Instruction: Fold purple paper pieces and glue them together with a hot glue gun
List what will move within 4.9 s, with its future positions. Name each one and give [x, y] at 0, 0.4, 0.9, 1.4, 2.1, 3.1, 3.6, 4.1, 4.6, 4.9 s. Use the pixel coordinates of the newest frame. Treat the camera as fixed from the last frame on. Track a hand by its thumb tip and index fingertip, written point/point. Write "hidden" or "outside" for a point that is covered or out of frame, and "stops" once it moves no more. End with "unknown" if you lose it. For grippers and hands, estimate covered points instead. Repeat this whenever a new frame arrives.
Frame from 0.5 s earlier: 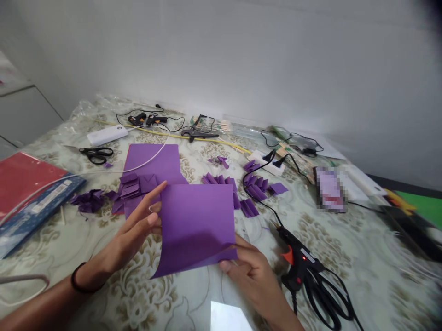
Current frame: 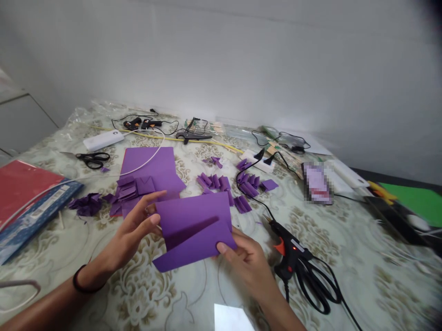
purple paper sheet: [195, 234] [196, 237] [194, 259] [197, 250] [203, 251] [195, 233] [200, 250] [200, 253] [200, 259] [204, 254]
left hand: [154, 211]/[163, 195] [165, 223]/[169, 205] [184, 258]/[178, 237] [190, 258]/[192, 226] [198, 248]/[200, 248] [171, 214]/[174, 225] [187, 238]/[192, 224] [194, 244]/[200, 229] [191, 238]/[191, 235] [192, 243]/[190, 232]
right hand: [216, 242]/[209, 252] [216, 239]/[214, 253] [207, 246]/[217, 262] [215, 246]/[214, 215] [205, 245]/[203, 242] unknown

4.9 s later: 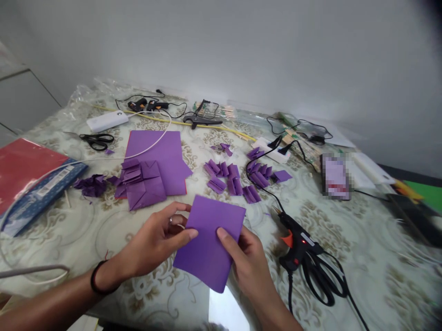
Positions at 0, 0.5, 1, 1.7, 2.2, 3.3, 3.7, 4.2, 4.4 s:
purple paper sheet: [210, 241] [200, 236] [205, 235] [206, 238] [207, 236] [195, 247] [196, 250] [200, 253] [201, 254]
left hand: [198, 229]/[196, 218] [181, 215]/[186, 210] [187, 219]/[185, 223] [187, 219]/[189, 214] [185, 221]/[189, 215] [192, 232]/[201, 218] [193, 233]/[205, 218] [192, 234]/[208, 220] [193, 236]/[208, 222]
right hand: [218, 227]/[211, 227] [226, 232]/[214, 224] [223, 228]/[213, 221] [224, 231]/[216, 223] [224, 231]/[219, 223] [213, 236]/[210, 244] [215, 235]/[211, 245] [225, 226]/[219, 242] [227, 224]/[225, 243]

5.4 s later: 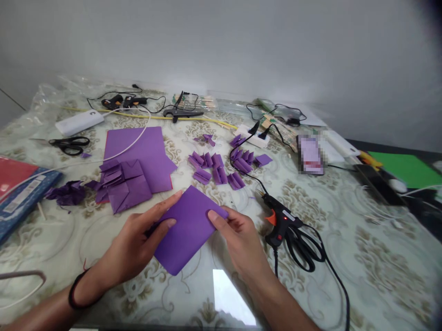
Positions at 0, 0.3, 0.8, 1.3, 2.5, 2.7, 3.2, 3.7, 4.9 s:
purple paper sheet: [186, 228] [188, 228] [184, 226] [185, 226] [186, 222] [185, 223] [183, 217] [184, 214] [194, 239]
left hand: [173, 220]/[181, 192] [173, 220]/[180, 192] [172, 218]/[177, 189] [171, 217]/[177, 190] [173, 213]/[154, 233] [172, 212]/[154, 233] [169, 210]/[153, 230] [167, 211]/[147, 228] [150, 207]/[170, 204]
right hand: [208, 210]/[204, 219] [210, 209]/[205, 219] [218, 205]/[208, 222] [216, 204]/[211, 224] [201, 215]/[209, 234] [200, 216]/[205, 233] [191, 225]/[193, 240] [185, 232]/[196, 246] [211, 221]/[208, 224]

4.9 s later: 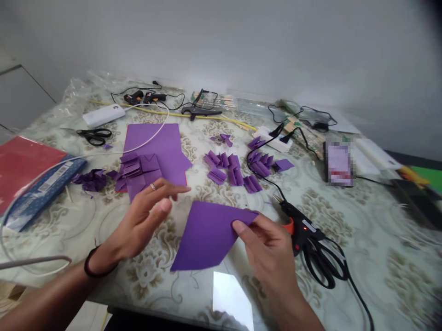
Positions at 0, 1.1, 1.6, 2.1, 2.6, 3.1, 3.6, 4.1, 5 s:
purple paper sheet: [209, 235] [203, 236] [202, 239] [202, 243] [203, 248] [202, 248] [201, 250] [202, 256] [202, 254]
left hand: [172, 198]/[187, 199] [194, 220]/[186, 236] [195, 219]/[184, 238] [195, 220]/[192, 226] [192, 220]/[198, 212] [192, 221]/[199, 212] [194, 220]/[204, 213] [195, 222]/[205, 214] [196, 225]/[208, 213]
right hand: [228, 220]/[225, 222] [224, 221]/[231, 240] [225, 222]/[232, 244] [225, 222]/[237, 245] [221, 221]/[226, 237] [221, 219]/[222, 232] [220, 219]/[220, 232] [225, 214]/[216, 225] [216, 219]/[225, 244]

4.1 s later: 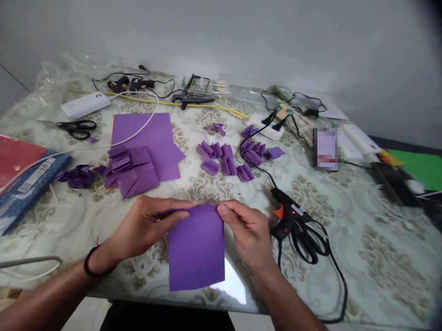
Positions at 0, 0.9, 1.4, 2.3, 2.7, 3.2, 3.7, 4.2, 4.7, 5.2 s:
purple paper sheet: [197, 247] [196, 246] [195, 273] [190, 233] [193, 228] [196, 236] [195, 241] [195, 243] [194, 250] [204, 232]
left hand: [188, 215]/[199, 206] [190, 217]/[201, 205] [195, 231]/[191, 240] [176, 190]/[188, 207] [194, 218]/[190, 228] [192, 216]/[183, 241] [182, 203]/[161, 225] [179, 203]/[187, 203] [190, 219]/[199, 213] [196, 225]/[198, 210]
right hand: [218, 205]/[210, 216] [210, 211]/[219, 234] [190, 234]/[202, 256] [217, 223]/[220, 235] [213, 215]/[220, 228] [218, 214]/[223, 236] [217, 216]/[225, 239] [215, 217]/[226, 240] [215, 217]/[223, 239] [234, 202]/[234, 223]

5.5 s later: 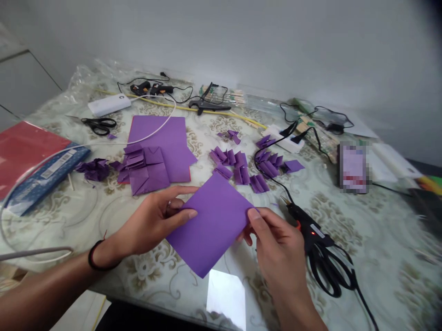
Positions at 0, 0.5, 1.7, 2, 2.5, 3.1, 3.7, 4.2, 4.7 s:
purple paper sheet: [210, 222] [208, 219] [208, 214] [211, 216] [221, 205] [230, 206] [229, 209] [217, 225] [223, 233]
left hand: [198, 212]/[200, 195] [193, 206]/[200, 183] [187, 202]/[197, 181] [187, 205]/[200, 185] [197, 215]/[199, 174] [199, 219]/[189, 236] [203, 225]/[197, 248] [193, 225]/[172, 240] [195, 218]/[175, 238]
right hand: [249, 209]/[245, 230] [242, 209]/[237, 234] [222, 227]/[217, 241] [214, 226]/[208, 249] [220, 225]/[210, 246] [218, 227]/[212, 249] [217, 230]/[213, 248] [242, 221]/[233, 213] [240, 224]/[234, 225]

